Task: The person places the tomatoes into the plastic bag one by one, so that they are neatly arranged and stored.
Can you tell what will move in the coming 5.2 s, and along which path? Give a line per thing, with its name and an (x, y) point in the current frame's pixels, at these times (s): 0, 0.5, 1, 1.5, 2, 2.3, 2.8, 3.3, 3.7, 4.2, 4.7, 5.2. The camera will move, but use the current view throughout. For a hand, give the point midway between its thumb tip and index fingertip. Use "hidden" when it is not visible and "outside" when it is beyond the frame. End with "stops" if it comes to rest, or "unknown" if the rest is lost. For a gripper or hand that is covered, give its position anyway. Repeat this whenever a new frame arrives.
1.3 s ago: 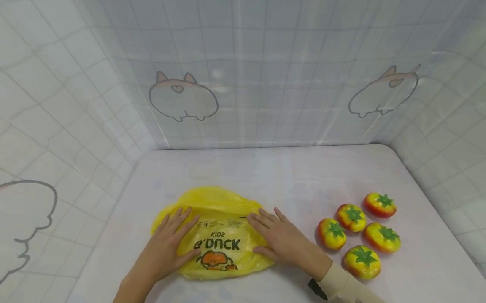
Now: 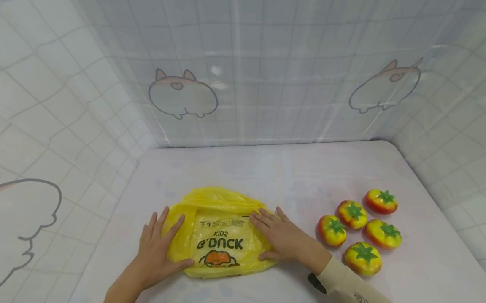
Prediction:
yellow-red toy tomato: (363, 258) (363, 258) (363, 258) (363, 258) (363, 258) (363, 258) (363, 258) (363, 258) (363, 258) (361, 257) (360, 255) (356, 245)

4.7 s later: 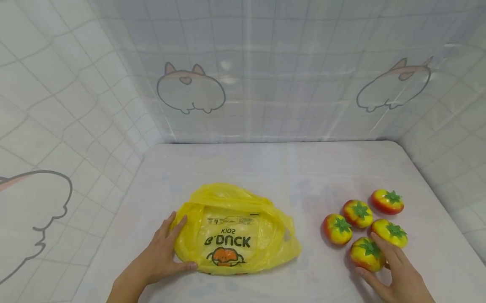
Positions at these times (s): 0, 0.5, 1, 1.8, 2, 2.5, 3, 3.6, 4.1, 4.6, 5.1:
yellow-red toy tomato: (368, 254) (364, 244) (337, 229) (288, 214) (269, 212) (243, 205) (229, 210) (214, 224) (217, 226) stops
right hand: (357, 255) (354, 247) (330, 232) (278, 217) (259, 213) (231, 205) (216, 210) (200, 223) (204, 225) (204, 225) (208, 219)

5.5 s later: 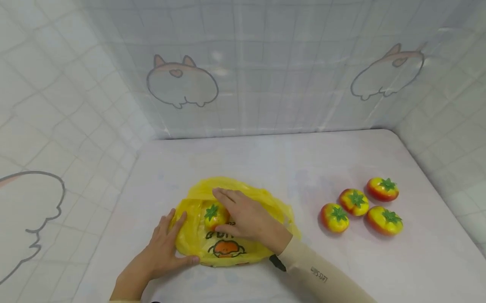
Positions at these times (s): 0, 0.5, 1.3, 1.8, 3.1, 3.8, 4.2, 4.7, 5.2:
right hand: (206, 212) (220, 206) (258, 193) (286, 194) (324, 203) (333, 211) (331, 217) (326, 219) (325, 219)

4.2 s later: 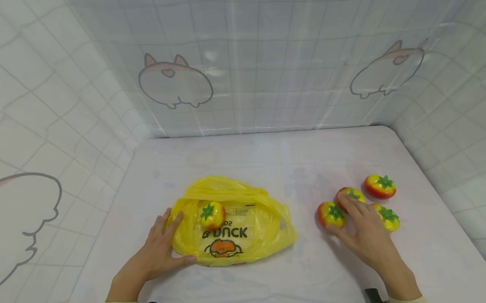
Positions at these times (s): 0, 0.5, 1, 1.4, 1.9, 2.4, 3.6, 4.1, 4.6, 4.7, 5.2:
yellow-red toy tomato: (331, 215) (331, 215) (329, 215) (329, 216) (326, 210) (313, 202) (263, 198) (248, 204) (236, 210) (234, 211) (219, 223)
right hand: (327, 216) (323, 218) (321, 218) (321, 218) (317, 213) (304, 205) (252, 202) (237, 208) (224, 215) (221, 217) (206, 230)

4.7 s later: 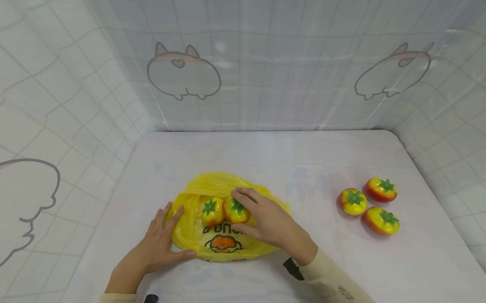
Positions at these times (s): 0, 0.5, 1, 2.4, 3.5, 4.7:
yellow-red toy tomato: (237, 208) (222, 219) (214, 233) (216, 239) stops
right hand: (224, 213) (209, 225) (200, 239) (216, 233) (263, 198) (326, 202)

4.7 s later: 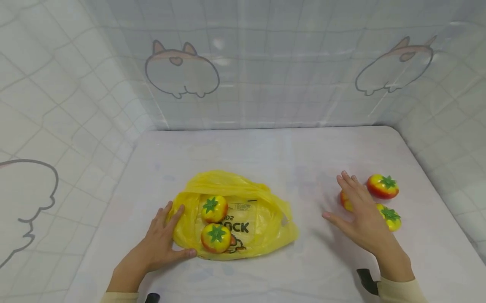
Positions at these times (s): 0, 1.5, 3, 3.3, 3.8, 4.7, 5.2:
yellow-red toy tomato: (387, 218) (387, 218) (387, 218) (383, 217) (384, 216) (389, 202) (367, 193)
right hand: (327, 199) (374, 219) (382, 218) (382, 217) (382, 216) (387, 202) (366, 193)

